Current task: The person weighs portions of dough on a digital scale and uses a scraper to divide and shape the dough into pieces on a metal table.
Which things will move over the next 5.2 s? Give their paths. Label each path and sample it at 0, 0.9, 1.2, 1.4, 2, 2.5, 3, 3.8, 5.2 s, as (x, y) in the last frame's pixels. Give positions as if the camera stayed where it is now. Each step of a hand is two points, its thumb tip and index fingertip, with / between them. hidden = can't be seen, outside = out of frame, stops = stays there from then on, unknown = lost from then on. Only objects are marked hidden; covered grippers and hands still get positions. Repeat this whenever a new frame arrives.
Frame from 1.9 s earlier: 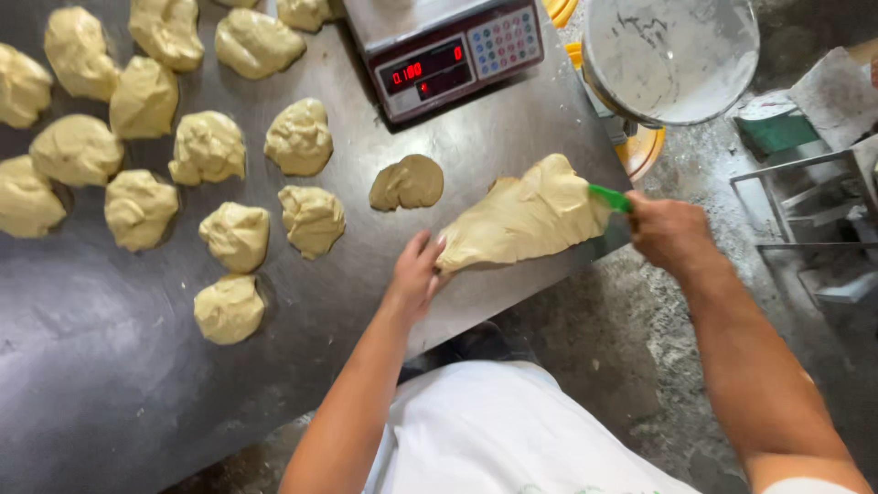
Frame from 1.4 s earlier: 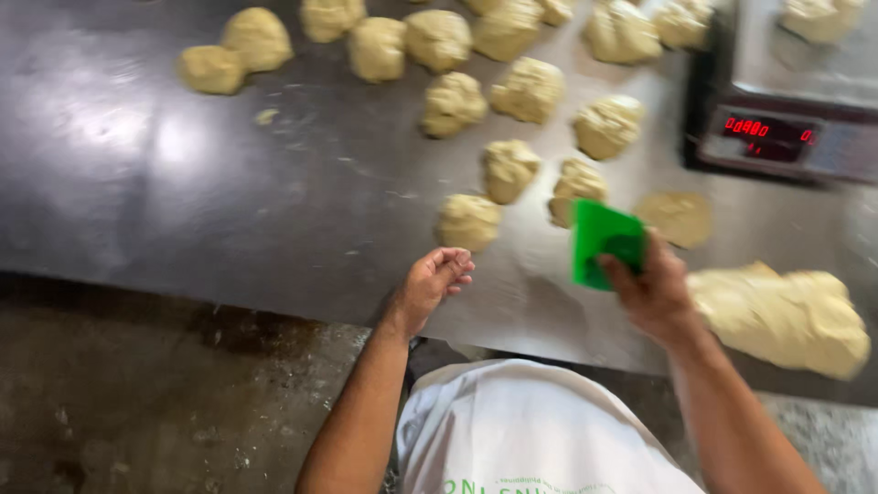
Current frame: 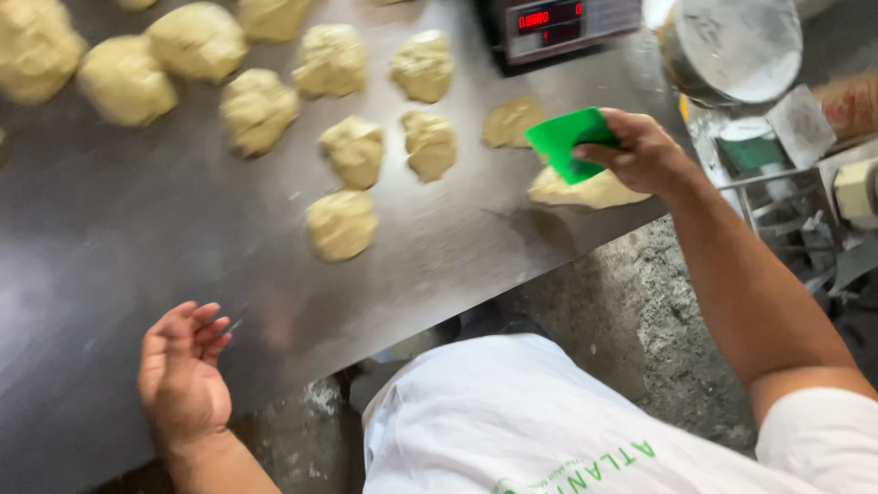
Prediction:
green plastic dough scraper: (571, 143) (585, 203) (532, 187) (513, 204) (535, 218) (472, 219) (637, 209) (530, 217) (581, 200)
large slab of yellow dough: (590, 188) (590, 188) (585, 180) (583, 201) (559, 192) stops
left hand: (184, 321)/(198, 308) (525, 226)/(488, 167) (518, 232)/(515, 170) (509, 253)/(499, 185) (488, 241)/(476, 204) (466, 217)/(460, 204) (524, 0)/outside (492, 208)/(485, 185) (506, 223)/(480, 205)
right hand: (571, 157)/(566, 143) (592, 206)/(600, 196) (536, 208)/(546, 193) (522, 226)/(532, 206) (542, 223)/(548, 210) (479, 217)/(483, 201) (641, 213)/(633, 205) (533, 220)/(541, 208) (586, 205)/(582, 185)

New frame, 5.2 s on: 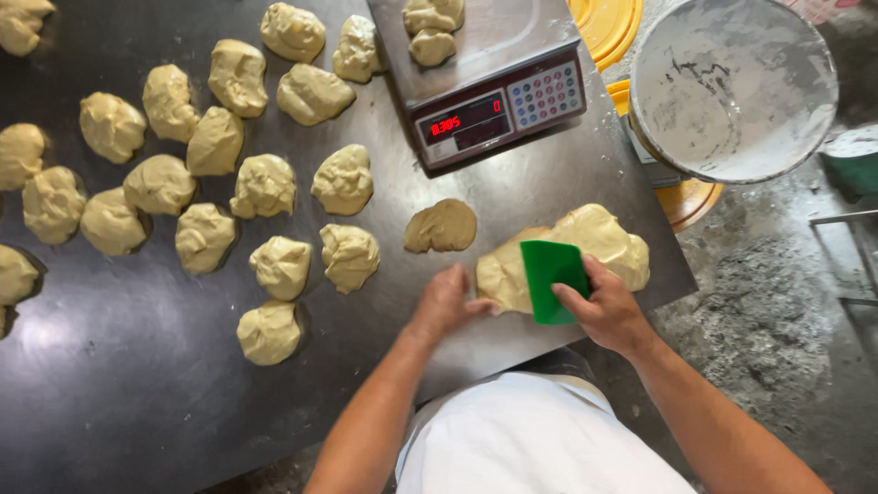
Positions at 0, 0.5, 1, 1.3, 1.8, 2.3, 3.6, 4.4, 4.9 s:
green plastic dough scraper: (554, 281) (557, 284) (583, 251) (566, 208) (451, 236) (596, 252) (521, 265) (605, 283) (541, 230)
yellow dough portion: (434, 22) (434, 22) outside (382, 30) (210, 252) hidden (131, 328) stops
yellow dough portion: hidden hidden hidden hidden hidden hidden (467, 258) (461, 56) (461, 56)
left hand: (493, 300)/(464, 283) (454, 214)/(427, 194) outside (352, 20)/(379, 17) (229, 233)/(215, 230) (184, 254)/(147, 252) (468, 266)/(443, 210) (527, 296)/(509, 271) (448, 161)/(435, 151)
right hand: (557, 288)/(557, 263) (557, 290)/(555, 270) (589, 257)/(586, 238) (574, 213)/(568, 197) (465, 232)/(452, 221) (595, 255)/(595, 243) (527, 259)/(534, 244) (604, 280)/(611, 266) (540, 228)/(549, 207)

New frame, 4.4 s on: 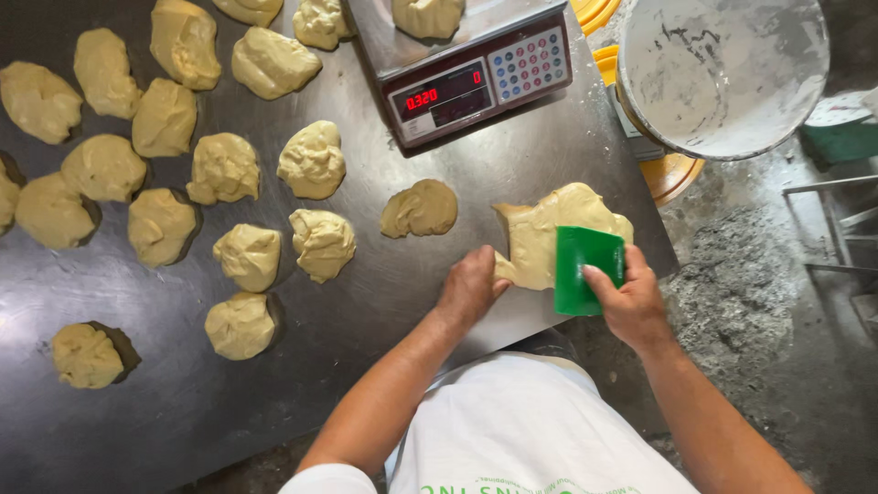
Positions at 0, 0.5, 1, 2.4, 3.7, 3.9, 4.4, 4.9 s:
green plastic dough scraper: (589, 270) (524, 218) outside (610, 179) (574, 216) (577, 209) (507, 235) (655, 215)
yellow dough portion: (428, 14) (428, 14) (428, 14) (428, 14) outside outside (189, 219) (186, 269)
left hand: (510, 281)/(491, 257) (423, 143)/(408, 132) (383, 31)/(378, 20) (504, 152)/(480, 147) outside outside (139, 202)/(164, 190) unknown
right hand: (588, 268)/(595, 252) (523, 217)/(531, 194) outside (617, 188)/(627, 167) (579, 217)/(577, 209) (583, 208)/(578, 200) (508, 230)/(509, 221) (648, 216)/(661, 202)

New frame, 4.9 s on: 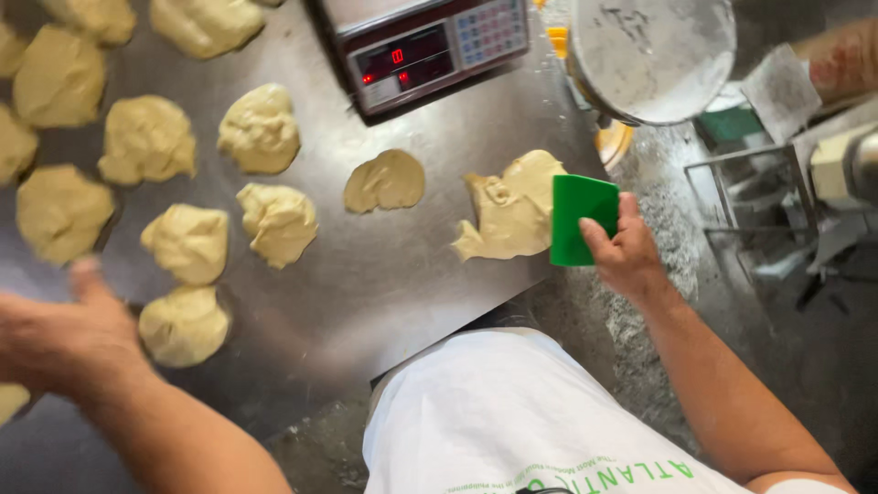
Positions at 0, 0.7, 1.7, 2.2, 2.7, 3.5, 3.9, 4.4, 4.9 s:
green plastic dough scraper: (584, 220) (537, 155) (596, 193) (568, 208) (527, 163) outside (614, 107) (624, 179) (496, 237)
large slab of yellow dough: (517, 209) (532, 216) (540, 168) stops
right hand: (579, 221)/(589, 207) (543, 169)/(555, 145) (598, 192)/(603, 182) (566, 219)/(575, 199) (532, 173)/(535, 150) outside (621, 107)/(626, 95) (624, 190)/(634, 176) (500, 250)/(505, 220)

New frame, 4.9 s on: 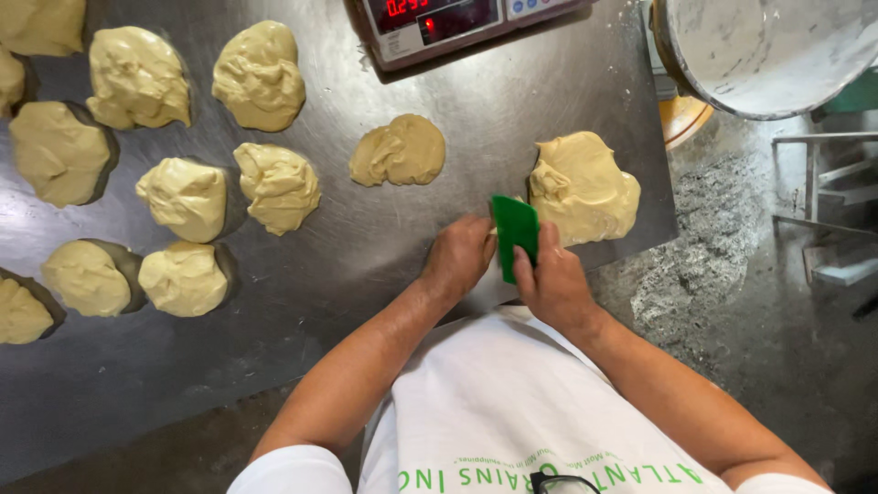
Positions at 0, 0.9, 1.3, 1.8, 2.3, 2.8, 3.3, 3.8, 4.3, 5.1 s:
green plastic dough scraper: (516, 236) (589, 171) (550, 173) (594, 175) (664, 165) (661, 138) (617, 126) (725, 211) (653, 227) outside
large slab of yellow dough: (583, 188) (583, 188) (583, 188) (583, 188) (612, 165) (614, 178) (612, 164) stops
yellow dough portion: outside outside (61, 91) (3, 193) stops
yellow dough portion: hidden hidden hidden hidden hidden (564, 190) (531, 67) outside stops
left hand: (493, 237)/(491, 231) outside (66, 58)/(27, 83) outside (588, 219)/(615, 96) (582, 217)/(557, 132) (525, 63)/(512, 33) (594, 122)/(581, 77) (581, 193)/(580, 182) outside
right hand: (517, 251)/(530, 220) (596, 182)/(604, 159) (554, 182)/(558, 167) (597, 185)/(600, 162) (670, 175)/(693, 154) (663, 154)/(684, 132) (620, 129)/(623, 123) (725, 214)/(731, 203) (650, 236)/(660, 222) outside

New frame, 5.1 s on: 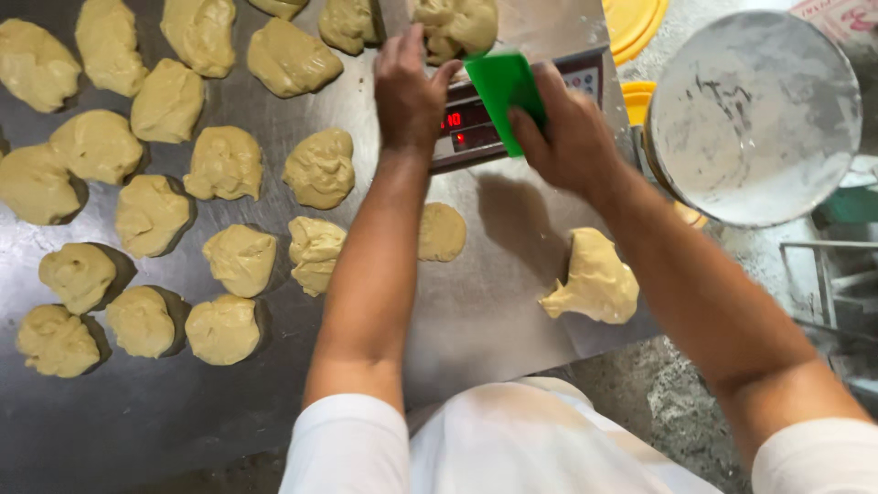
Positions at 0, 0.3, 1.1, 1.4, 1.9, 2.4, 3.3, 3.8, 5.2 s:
green plastic dough scraper: (506, 99) (415, 13) (748, 338) (685, 299) (646, 272) (720, 327) (663, 279) (753, 346) (630, 294)
yellow dough portion: (457, 23) (457, 23) (457, 23) outside (253, 53) hidden hidden outside outside
yellow dough portion: hidden hidden hidden hidden hidden hidden (638, 252) (595, 22) (595, 22)
left hand: (452, 63)/(421, 32) (425, 60)/(427, 54) (574, 72)/outside outside (289, 60)/(249, 37) (538, 178)/(524, 169) (610, 241)/(609, 207) (529, 103)/(528, 35) outside
right hand: (514, 113)/(527, 82) (429, 22)/outside (751, 339)/(750, 331) (694, 304)/(693, 299) (651, 278)/(650, 266) (718, 335)/(731, 316) (665, 276)/(684, 266) (752, 350)/(764, 337) (629, 298)/(635, 285)

